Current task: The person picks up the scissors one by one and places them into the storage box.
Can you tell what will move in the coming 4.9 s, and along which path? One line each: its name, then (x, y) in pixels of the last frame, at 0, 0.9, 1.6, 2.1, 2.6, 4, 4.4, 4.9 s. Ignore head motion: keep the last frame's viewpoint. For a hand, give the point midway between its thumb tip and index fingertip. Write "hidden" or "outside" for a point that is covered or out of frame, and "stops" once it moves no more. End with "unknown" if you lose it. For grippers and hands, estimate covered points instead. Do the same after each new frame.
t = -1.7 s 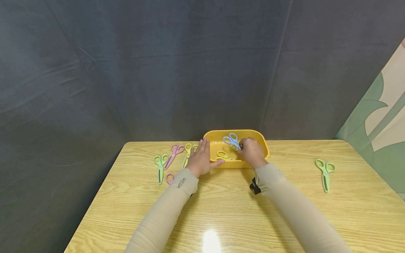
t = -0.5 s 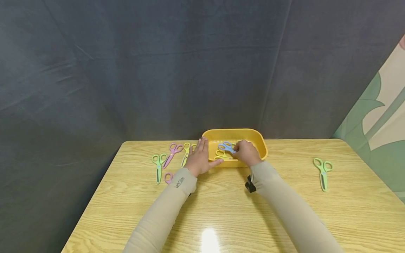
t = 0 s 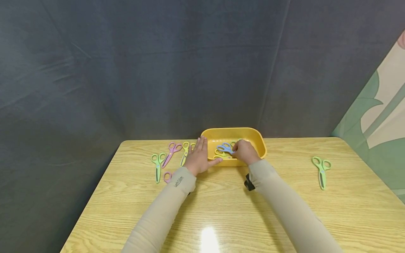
right hand: (237, 154) (240, 154) (240, 154) (240, 153) (240, 150) (253, 148) (263, 147) (278, 146)

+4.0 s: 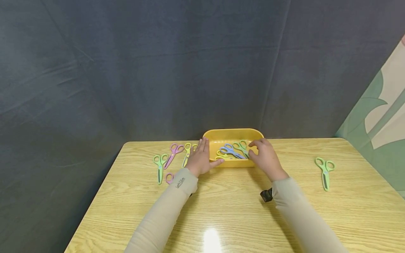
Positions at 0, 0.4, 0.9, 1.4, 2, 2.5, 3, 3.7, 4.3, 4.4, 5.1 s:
right hand: (255, 149) (265, 148) (280, 147) (292, 149) (314, 155) (328, 162) (331, 170) (333, 172) (331, 173) stops

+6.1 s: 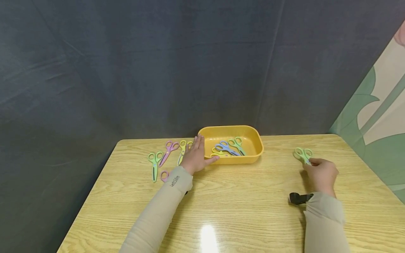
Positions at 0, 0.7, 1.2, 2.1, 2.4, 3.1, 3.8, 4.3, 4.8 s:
green scissors: (306, 160) (301, 155) (294, 151) (281, 145) (274, 141) (255, 135) (246, 134) (243, 138) (242, 141)
right hand: (312, 162) (307, 158) (299, 154) (288, 149) (281, 145) (262, 139) (253, 138) (250, 141) (249, 147)

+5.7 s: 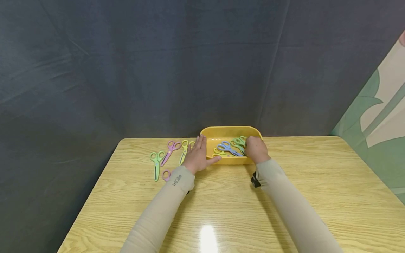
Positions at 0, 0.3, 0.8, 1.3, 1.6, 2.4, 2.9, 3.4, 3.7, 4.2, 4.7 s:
right hand: (253, 150) (253, 149) (253, 148) (253, 149) (251, 147) (251, 141) (255, 143) unknown

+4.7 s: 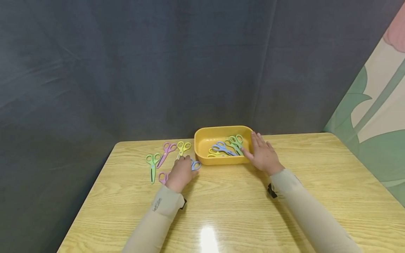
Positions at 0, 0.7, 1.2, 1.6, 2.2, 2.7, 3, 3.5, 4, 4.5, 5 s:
blue scissors: (192, 167) (192, 167) (190, 167) (191, 167) (191, 167) (190, 167) (188, 165) (185, 161) (183, 156) (184, 150) (189, 145)
left hand: (198, 166) (196, 176) (191, 174) (191, 173) (190, 174) (189, 173) (187, 171) (184, 166) (180, 160) (183, 153) (188, 150)

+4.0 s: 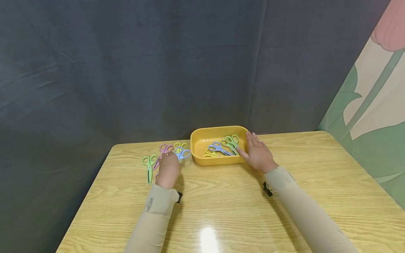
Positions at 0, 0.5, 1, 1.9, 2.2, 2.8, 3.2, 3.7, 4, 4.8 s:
blue scissors: (179, 157) (180, 151) (185, 146) (199, 139) (203, 138) (214, 140) (215, 143) (215, 147) stops
left hand: (177, 160) (179, 154) (184, 151) (200, 142) (205, 141) (215, 143) (218, 146) (217, 148) (218, 149) (220, 153)

